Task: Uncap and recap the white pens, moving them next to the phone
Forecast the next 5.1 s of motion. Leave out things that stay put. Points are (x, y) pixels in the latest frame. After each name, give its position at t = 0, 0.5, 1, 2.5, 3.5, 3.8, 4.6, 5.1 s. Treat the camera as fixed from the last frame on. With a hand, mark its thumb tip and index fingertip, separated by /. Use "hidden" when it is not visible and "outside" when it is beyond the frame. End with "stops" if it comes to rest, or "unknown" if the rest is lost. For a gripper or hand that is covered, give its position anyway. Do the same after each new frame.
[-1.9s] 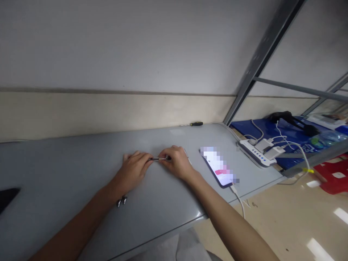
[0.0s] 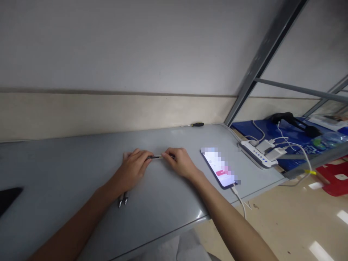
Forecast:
white pen with grey grip: (157, 157) (156, 157) (155, 157) (182, 152) stops
right hand: (163, 155)/(164, 160) (161, 159)/(162, 157) (160, 158)/(160, 161) (179, 142)/(179, 130) (178, 140)/(179, 129) (177, 141)/(176, 136) (178, 156)/(176, 148) (182, 156)/(176, 149)

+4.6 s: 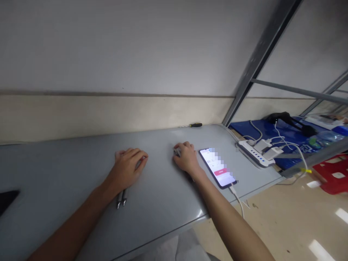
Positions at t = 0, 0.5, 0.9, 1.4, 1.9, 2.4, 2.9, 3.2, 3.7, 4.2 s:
white pen with grey grip: (125, 194) (125, 194) (125, 194) (128, 181) (129, 182) (131, 180) (134, 180) (135, 180) (138, 180) (137, 184)
white pen with grey grip: (120, 197) (120, 197) (120, 197) (120, 197) (120, 197) (124, 190) (129, 189) (130, 189) (125, 194) (125, 194)
left hand: (145, 159)/(147, 161) (145, 158)/(146, 161) (138, 155)/(139, 154) (132, 158)/(131, 158) (134, 161)/(134, 160) (135, 161)/(136, 160) (137, 160)/(137, 160) (137, 159)/(139, 158) (143, 164)/(144, 159) (147, 167)/(151, 163)
right hand: (177, 157)/(175, 149) (180, 156)/(175, 150) (179, 156)/(175, 149) (176, 154)/(174, 147) (174, 154)/(172, 148) (173, 155)/(171, 149) (171, 156)/(169, 150) (171, 156)/(169, 151) (171, 156)/(169, 150) (168, 157)/(166, 151)

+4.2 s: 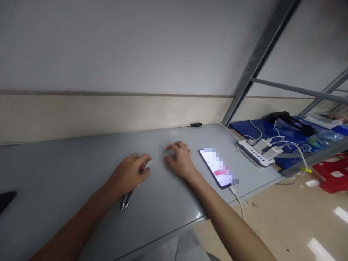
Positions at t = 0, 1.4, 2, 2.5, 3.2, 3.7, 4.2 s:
white pen with grey grip: (136, 186) (151, 155) (151, 153) (152, 155) stops
left hand: (147, 168)/(151, 163) (146, 156)/(144, 162) (144, 155)/(144, 160) (145, 157)/(146, 158) (143, 156)/(145, 160) (145, 158)/(147, 159) (146, 158)/(148, 159)
right hand: (168, 157)/(166, 151) (164, 149)/(166, 161) (162, 152)/(160, 150) (164, 150)/(165, 159) (163, 150)/(164, 159) (163, 154)/(163, 152) (162, 157)/(161, 156)

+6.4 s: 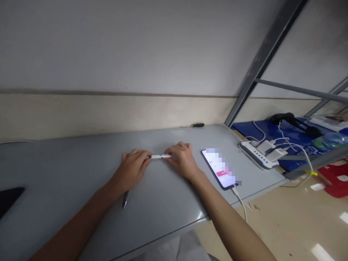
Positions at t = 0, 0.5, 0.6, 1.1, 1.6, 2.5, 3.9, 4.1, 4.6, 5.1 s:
white pen with grey grip: (157, 157) (155, 155) (154, 153) (154, 153) (154, 153) (154, 154) (183, 155) stops
left hand: (150, 159)/(152, 161) (149, 157)/(150, 158) (148, 156)/(150, 157) (146, 155)/(150, 156) (145, 154)/(149, 155) (146, 155)/(149, 155) (148, 157)/(147, 158) (148, 158)/(146, 158) (146, 158)/(145, 157) (145, 159)/(144, 157)
right hand: (164, 158)/(164, 156) (163, 155)/(161, 154) (163, 158)/(162, 148) (165, 154)/(166, 159) (163, 155)/(165, 151) (162, 157)/(164, 152) (182, 138)/(181, 132) (181, 138)/(180, 132) (180, 138)/(179, 134) (178, 139)/(176, 135)

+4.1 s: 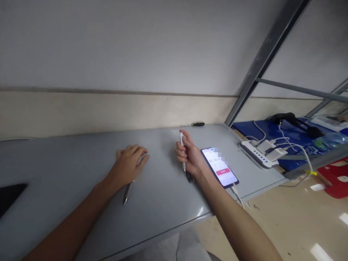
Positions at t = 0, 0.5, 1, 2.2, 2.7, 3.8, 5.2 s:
white pen with grey grip: (183, 153) (182, 152) (181, 151) (181, 168) (182, 171) stops
white pen with grey grip: (131, 183) (131, 183) (131, 183) (131, 181) (130, 181) (135, 177) (152, 156)
left hand: (148, 156)/(147, 156) (146, 157)/(145, 155) (146, 157)/(144, 155) (141, 162)/(144, 157) (140, 162)/(144, 157) (145, 165)/(149, 158) (144, 155)/(144, 162)
right hand: (181, 137)/(180, 131) (181, 137)/(180, 133) (178, 138)/(177, 133) (171, 154)/(176, 147) (173, 154)/(175, 150) (168, 155)/(168, 147) (166, 152)/(167, 157)

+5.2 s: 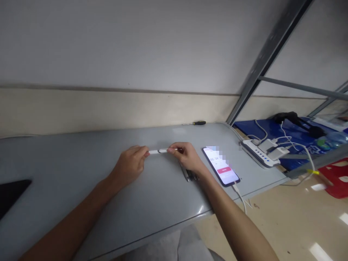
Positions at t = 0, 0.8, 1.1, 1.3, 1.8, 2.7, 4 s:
white pen with grey grip: (156, 152) (158, 150) (159, 151) (159, 150) (159, 151) (161, 153) (164, 146)
left hand: (146, 153)/(146, 160) (152, 153)/(154, 155) (152, 153)/(154, 155) (152, 153)/(154, 155) (152, 153)/(154, 155) (152, 154)/(152, 161) (150, 151)/(155, 150)
right hand: (168, 149)/(169, 155) (169, 151)/(168, 149) (169, 150)/(168, 150) (169, 149)/(167, 151) (170, 148)/(168, 152) (175, 153)/(168, 153) (176, 147)/(171, 145)

